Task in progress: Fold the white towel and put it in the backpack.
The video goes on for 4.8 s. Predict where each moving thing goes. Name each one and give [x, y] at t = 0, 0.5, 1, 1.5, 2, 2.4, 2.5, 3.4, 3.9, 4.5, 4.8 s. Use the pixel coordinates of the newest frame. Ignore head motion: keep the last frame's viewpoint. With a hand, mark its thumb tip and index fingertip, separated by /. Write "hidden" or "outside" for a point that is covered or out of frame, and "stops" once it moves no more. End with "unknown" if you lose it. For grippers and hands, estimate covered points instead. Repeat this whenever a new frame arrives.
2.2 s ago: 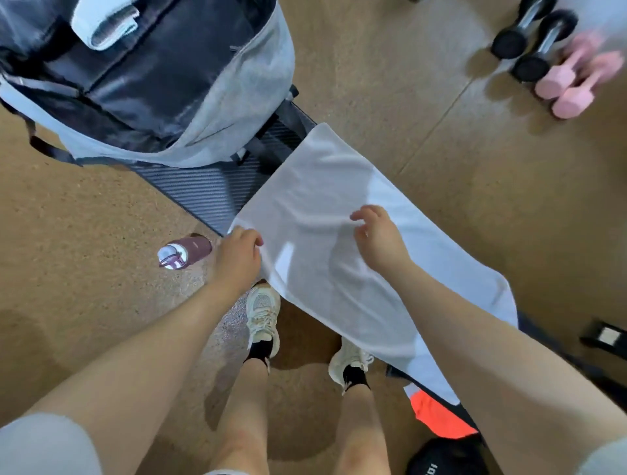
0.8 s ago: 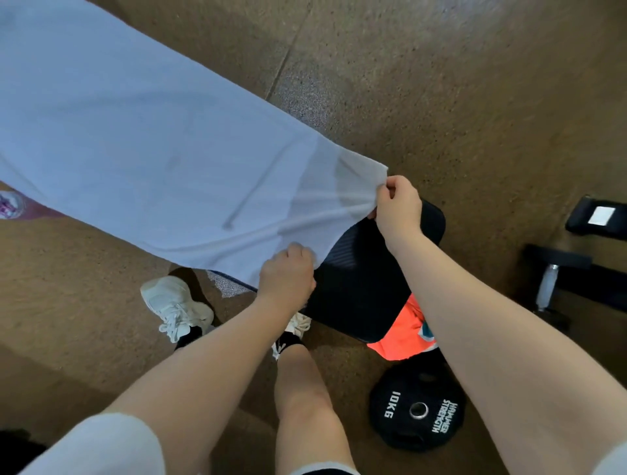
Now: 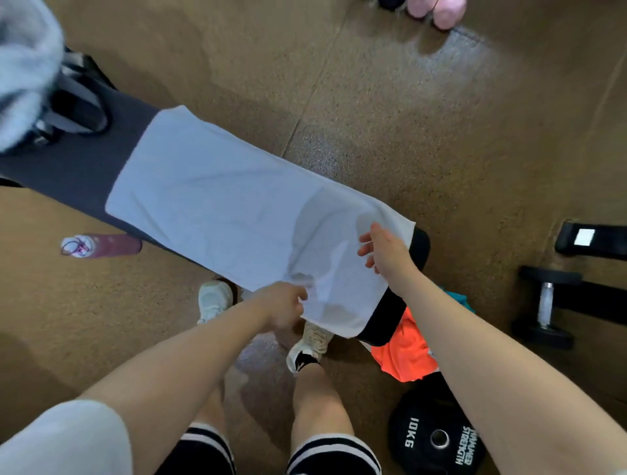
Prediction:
white towel: [263, 217] [263, 217] [249, 224] [242, 221] [196, 194] [235, 220] [250, 223] [282, 243] [281, 229] [284, 222] [280, 223]
left hand: [302, 299]/[308, 292] [107, 206]/[122, 207] [119, 186]/[116, 191] [99, 174]/[103, 175] [29, 150]/[23, 146] [136, 176]/[145, 169] [169, 197]/[180, 193] [274, 206]/[290, 206] [260, 130]/[254, 130] [255, 246]/[268, 221] [251, 258]/[270, 228]
right hand: [373, 221]/[360, 241] [178, 162]/[177, 167] [128, 150]/[130, 152] [133, 135]/[142, 139] [122, 55]/[134, 63] [242, 129]/[244, 131] [265, 147]/[260, 169] [364, 204]/[368, 208] [375, 191]/[371, 195] [312, 264]/[311, 260] [306, 281]/[299, 280]

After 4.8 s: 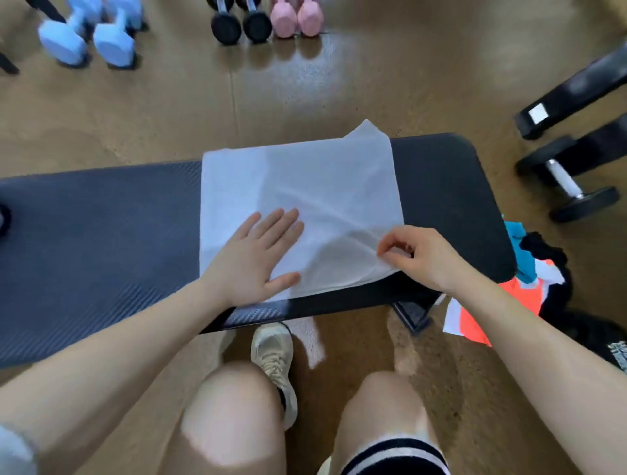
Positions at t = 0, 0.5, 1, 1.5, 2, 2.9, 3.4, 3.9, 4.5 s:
white towel: [304, 215] [308, 234] [312, 224] [313, 221] [308, 226] [309, 214] [307, 214] [322, 261] [319, 227]
left hand: [300, 269]/[297, 225] [299, 239]/[297, 232] [314, 220]/[294, 192] [324, 254]/[303, 167] [301, 270]/[283, 235] [223, 267]/[235, 251] [229, 259]/[230, 240] [209, 270]/[219, 275] [220, 185]/[224, 189]
right hand: [384, 252]/[377, 254] [391, 236]/[380, 243] [383, 174]/[388, 179] [398, 166]/[407, 137] [386, 240]/[381, 206] [396, 245]/[385, 232] [398, 222]/[390, 222] [428, 257]/[417, 248] [403, 174]/[394, 185]

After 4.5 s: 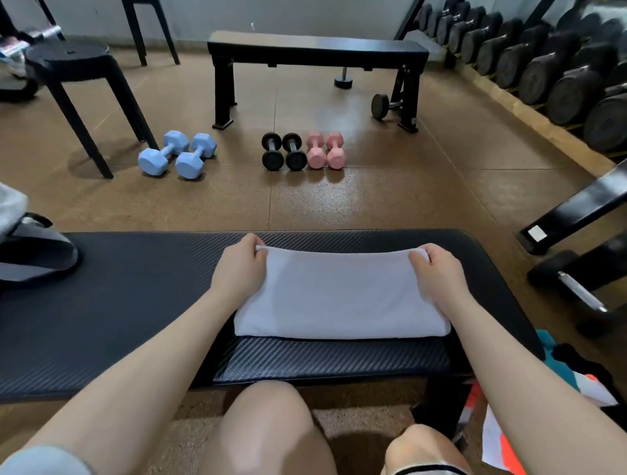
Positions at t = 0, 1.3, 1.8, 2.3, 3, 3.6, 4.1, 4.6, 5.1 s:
white towel: [341, 294] [337, 292] [337, 288] [311, 290] [288, 289] [317, 280] [310, 285] [308, 277] [220, 325]
left hand: [260, 247]/[262, 252] [324, 292]/[293, 248] [369, 306]/[363, 262] [324, 278]/[317, 251] [254, 287]/[227, 293] [335, 330]/[338, 281] [296, 328]/[305, 299] [301, 321]/[293, 273] [208, 317]/[195, 277]
right hand: [417, 252]/[409, 262] [399, 274]/[432, 252] [392, 277]/[401, 275] [339, 286]/[324, 258] [293, 306]/[315, 254] [343, 298]/[344, 244] [333, 268]/[318, 249] [323, 318]/[309, 284] [205, 313]/[212, 290]

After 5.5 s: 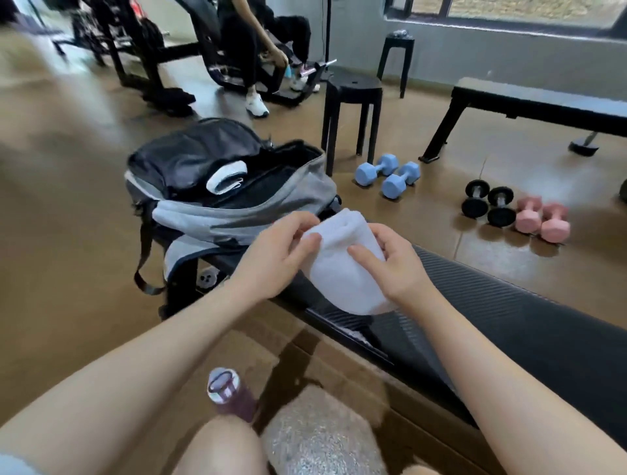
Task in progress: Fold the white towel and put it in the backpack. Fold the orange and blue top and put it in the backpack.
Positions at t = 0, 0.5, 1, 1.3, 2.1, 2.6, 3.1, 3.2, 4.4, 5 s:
white towel: [345, 264] [256, 151] [260, 163] [260, 169] [236, 157] [235, 172] stops
gray and black backpack: [227, 191] [220, 194] [223, 199] [223, 188] [216, 178] [222, 185] [200, 173] stops
purple water bottle: [231, 395] [231, 395] [231, 395] [231, 395] [231, 395] [231, 395] [231, 395] [231, 395] [193, 354] [141, 327]
left hand: [321, 232]/[321, 222] [207, 166]/[207, 151] [225, 153]/[223, 150] [204, 113]/[206, 121] [219, 138]/[222, 140] [229, 174]/[231, 170] [159, 212]/[169, 209] [130, 257]/[137, 249] [127, 364]/[134, 359] [197, 288]/[206, 278]
right hand: [346, 244]/[348, 232] [270, 123]/[266, 130] [263, 137]/[271, 151] [267, 147]/[275, 162] [216, 172]/[230, 153] [251, 181]/[252, 180] [158, 218]/[159, 226] [137, 255]/[140, 262] [176, 376]/[187, 340] [246, 344]/[257, 315]

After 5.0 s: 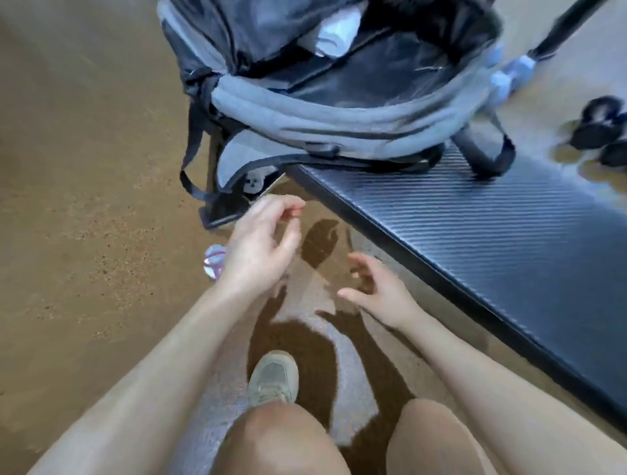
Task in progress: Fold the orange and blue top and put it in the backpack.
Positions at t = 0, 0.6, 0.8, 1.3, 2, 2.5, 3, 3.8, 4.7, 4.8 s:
left hand: [293, 218]/[302, 204] outside outside outside outside unknown
right hand: [335, 291]/[345, 254] outside outside outside outside unknown

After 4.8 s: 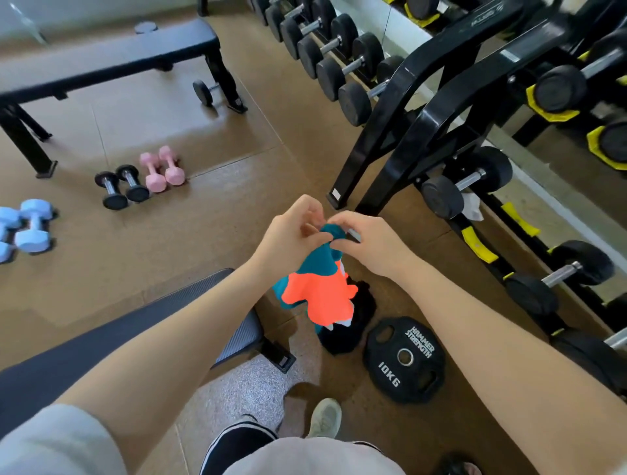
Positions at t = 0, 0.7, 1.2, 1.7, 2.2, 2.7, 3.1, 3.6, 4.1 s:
orange and blue top: [318, 279] [269, 332] [218, 355] [156, 362] [174, 332] [210, 309] [246, 303] [198, 305] [126, 346]
left hand: [328, 236]/[323, 222] [259, 303]/[273, 292] [178, 321]/[192, 326] [79, 355]/[102, 350] [151, 297]/[150, 290] [168, 290]/[174, 289] [207, 294]/[215, 288] [128, 334]/[134, 333] [14, 413]/[24, 412]
right hand: [329, 240]/[322, 224] [275, 338]/[269, 338] [232, 319]/[240, 315] [220, 294]/[203, 297] [163, 263]/[156, 262] [234, 267]/[236, 269] [272, 229]/[259, 233] [154, 250]/[147, 254] [46, 329]/[48, 328]

